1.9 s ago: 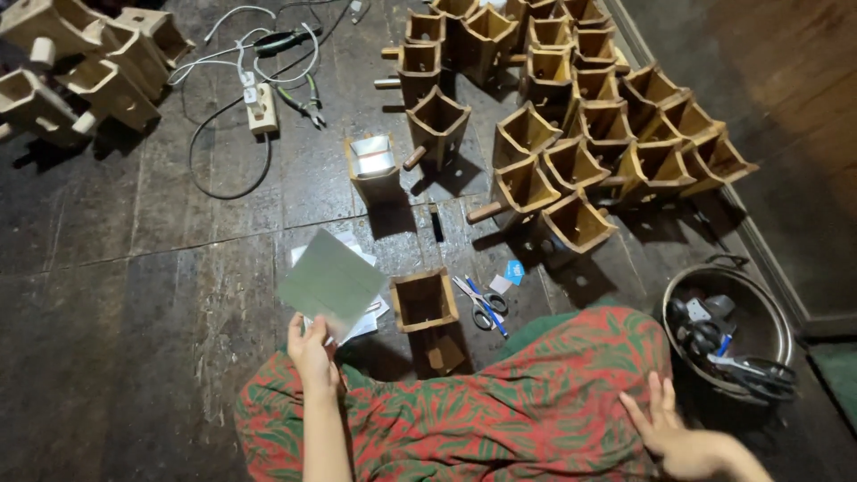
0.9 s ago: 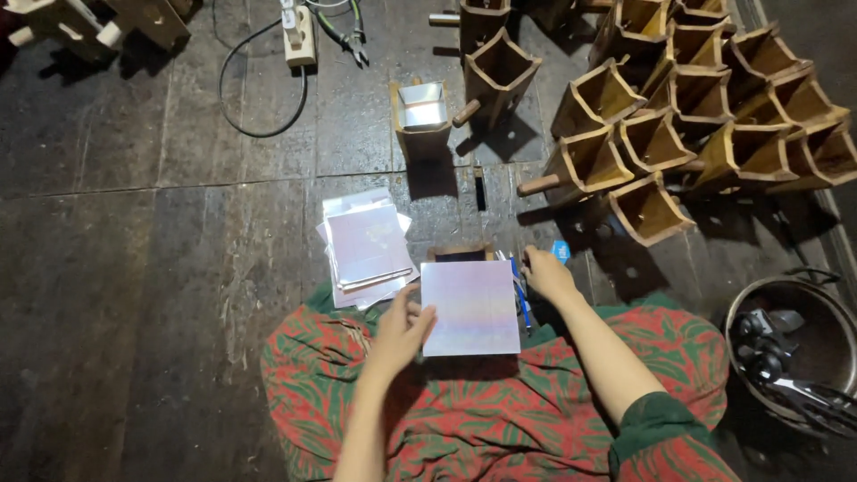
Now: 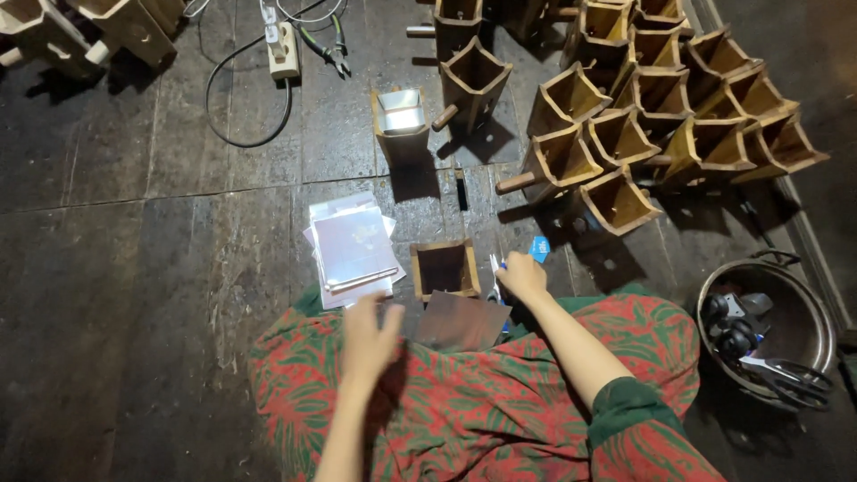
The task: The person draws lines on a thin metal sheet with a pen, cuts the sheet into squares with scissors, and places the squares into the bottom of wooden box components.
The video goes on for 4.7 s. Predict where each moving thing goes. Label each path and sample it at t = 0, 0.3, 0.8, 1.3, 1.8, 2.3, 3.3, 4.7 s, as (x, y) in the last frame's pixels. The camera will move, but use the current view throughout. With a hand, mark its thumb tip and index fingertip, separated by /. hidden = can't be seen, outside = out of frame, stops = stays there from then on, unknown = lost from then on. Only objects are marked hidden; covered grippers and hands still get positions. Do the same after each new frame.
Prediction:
thin square metal sheet: (462, 323) (477, 322) (444, 313) (461, 324) (462, 322) (463, 325) (463, 323) (455, 327)
blue pen: (503, 295) (509, 273) (537, 272) (542, 284) (544, 274) (527, 302) (527, 301) (478, 291)
left hand: (396, 309)/(381, 296) (443, 319)/(443, 323) (422, 300)/(402, 287) (430, 320)/(422, 299) stops
right hand: (500, 271)/(509, 272) (509, 267)/(517, 259) (554, 244)/(546, 236) (520, 267)/(519, 251) (506, 267)/(497, 263) (488, 278)/(486, 277) (491, 282)/(490, 285) (443, 284)/(443, 288)

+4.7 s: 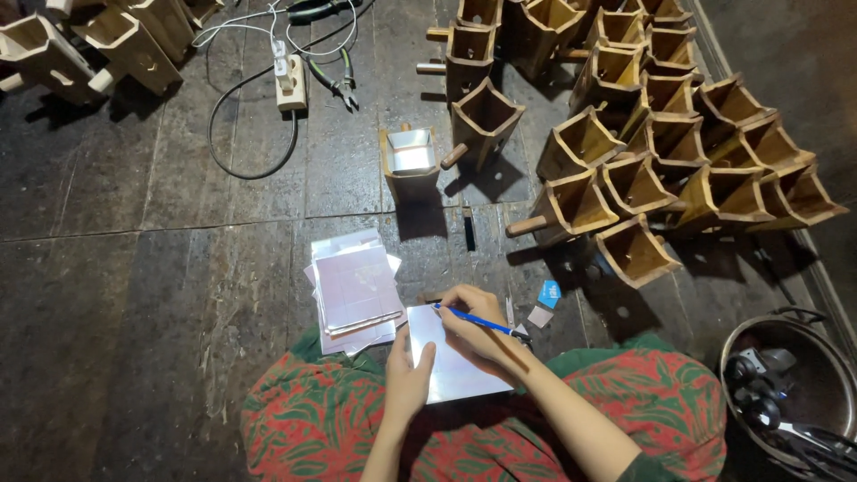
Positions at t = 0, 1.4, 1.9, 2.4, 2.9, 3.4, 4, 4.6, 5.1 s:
thin square metal sheet: (455, 356) (458, 350) (459, 348) (453, 336) (520, 290) (502, 299) (471, 350) (462, 353) (461, 354)
blue pen: (481, 321) (496, 322) (501, 323) (554, 365) (613, 351) (604, 350) (555, 306) (529, 325) (555, 334)
wooden box with peg: (431, 299) (431, 299) (431, 299) (431, 299) (435, 320) (435, 327) (442, 296) (450, 298) (450, 298)
left hand: (431, 344)/(422, 322) (433, 338)/(416, 318) (431, 339)/(415, 320) (428, 330)/(404, 314) (435, 298)/(409, 268) (423, 304)/(412, 302) (421, 326)/(413, 306) (431, 337)/(420, 319) (427, 337)/(416, 319)
right hand: (444, 313)/(444, 317) (458, 312)/(462, 314) (463, 318)/(468, 320) (509, 347)/(504, 356) (578, 304)/(577, 308) (565, 303)/(564, 309) (504, 299)/(506, 306) (497, 309)/(491, 312) (507, 298)/(509, 292)

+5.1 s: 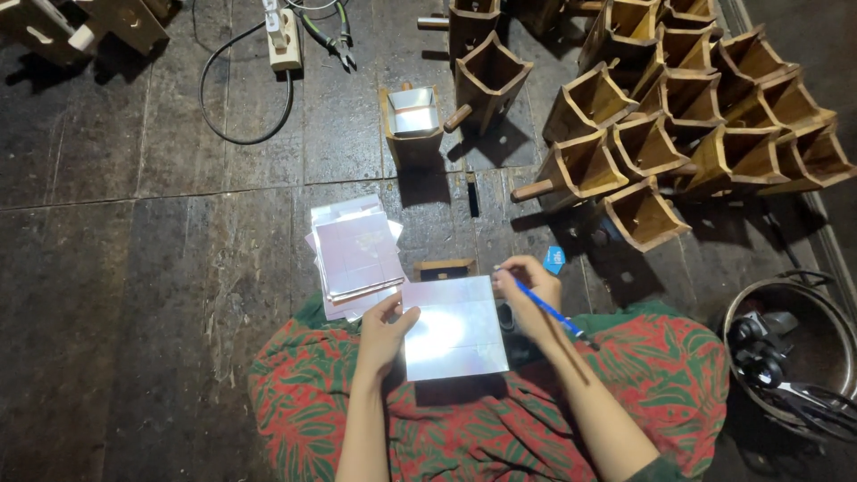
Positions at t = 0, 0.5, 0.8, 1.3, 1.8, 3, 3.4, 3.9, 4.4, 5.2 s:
thin square metal sheet: (453, 328) (454, 330) (453, 331) (450, 330) (447, 338) (462, 321) (500, 281) (508, 282) (459, 335) (453, 342)
blue pen: (546, 308) (520, 312) (519, 311) (540, 296) (465, 303) (550, 311) (605, 314) (616, 316) (540, 303) (529, 313)
wooden box with peg: (445, 270) (445, 270) (445, 270) (445, 270) (445, 270) (422, 273) (436, 298) (442, 307) (437, 277) (437, 283)
left hand: (419, 311)/(408, 293) (424, 312)/(411, 293) (423, 312)/(409, 293) (422, 313)/(407, 294) (420, 313)/(408, 294) (423, 321)/(410, 310) (419, 309)/(376, 305) (414, 294)/(407, 287) (417, 322)/(404, 308) (416, 324)/(406, 306)
right hand: (499, 272)/(501, 266) (474, 288)/(480, 288) (474, 290)/(478, 288) (482, 274)/(489, 275) (426, 298)/(427, 297) (511, 287)/(509, 290) (546, 273)/(546, 279) (565, 264)/(554, 268) (483, 287)/(481, 293) (485, 287)/(485, 295)

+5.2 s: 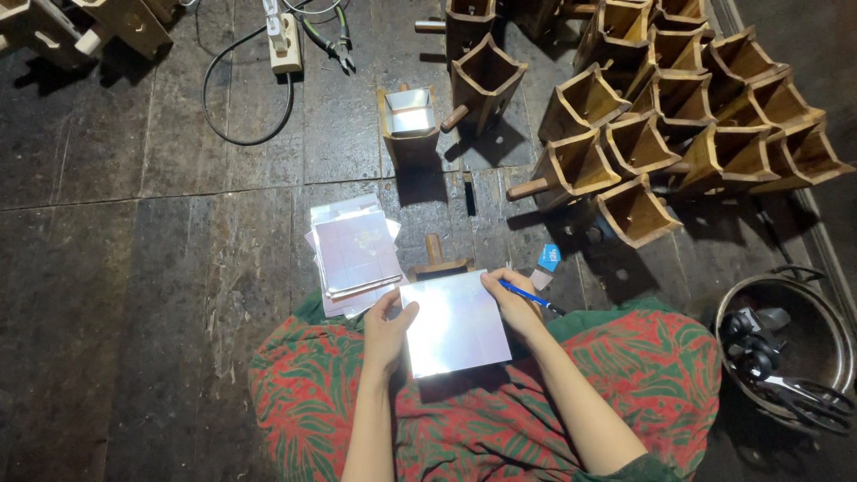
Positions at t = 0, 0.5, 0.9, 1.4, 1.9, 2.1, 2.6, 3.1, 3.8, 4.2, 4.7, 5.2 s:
thin square metal sheet: (454, 324) (454, 324) (456, 324) (454, 323) (455, 327) (454, 329) (452, 330) (454, 329) (464, 316) (539, 270) (493, 311) (455, 334)
blue pen: (528, 296) (527, 299) (520, 300) (522, 297) (484, 290) (467, 288) (466, 289) (469, 287) (564, 309) (644, 313) (584, 291) (526, 304)
wooden box with peg: (441, 269) (441, 269) (441, 269) (441, 269) (441, 269) (441, 269) (441, 269) (441, 269) (441, 269) (453, 302) (436, 297) (445, 275)
left hand: (417, 306)/(408, 289) (415, 305)/(405, 287) (420, 305)/(410, 287) (420, 304)/(408, 286) (422, 302)/(410, 286) (425, 303)/(409, 286) (422, 304)/(408, 287) (422, 302)/(408, 285) (423, 301)/(395, 273) (433, 274)/(422, 270) (428, 308)/(418, 314) (420, 313)/(408, 302)
right hand: (484, 271)/(485, 279) (491, 271)/(493, 262) (486, 281)/(484, 283) (484, 281)/(484, 285) (437, 292)/(439, 293) (425, 288)/(425, 293) (424, 293)/(426, 297) (423, 285)/(424, 290) (511, 319)/(509, 307) (598, 258)/(595, 271) (538, 259)/(534, 275) (483, 285)/(483, 284)

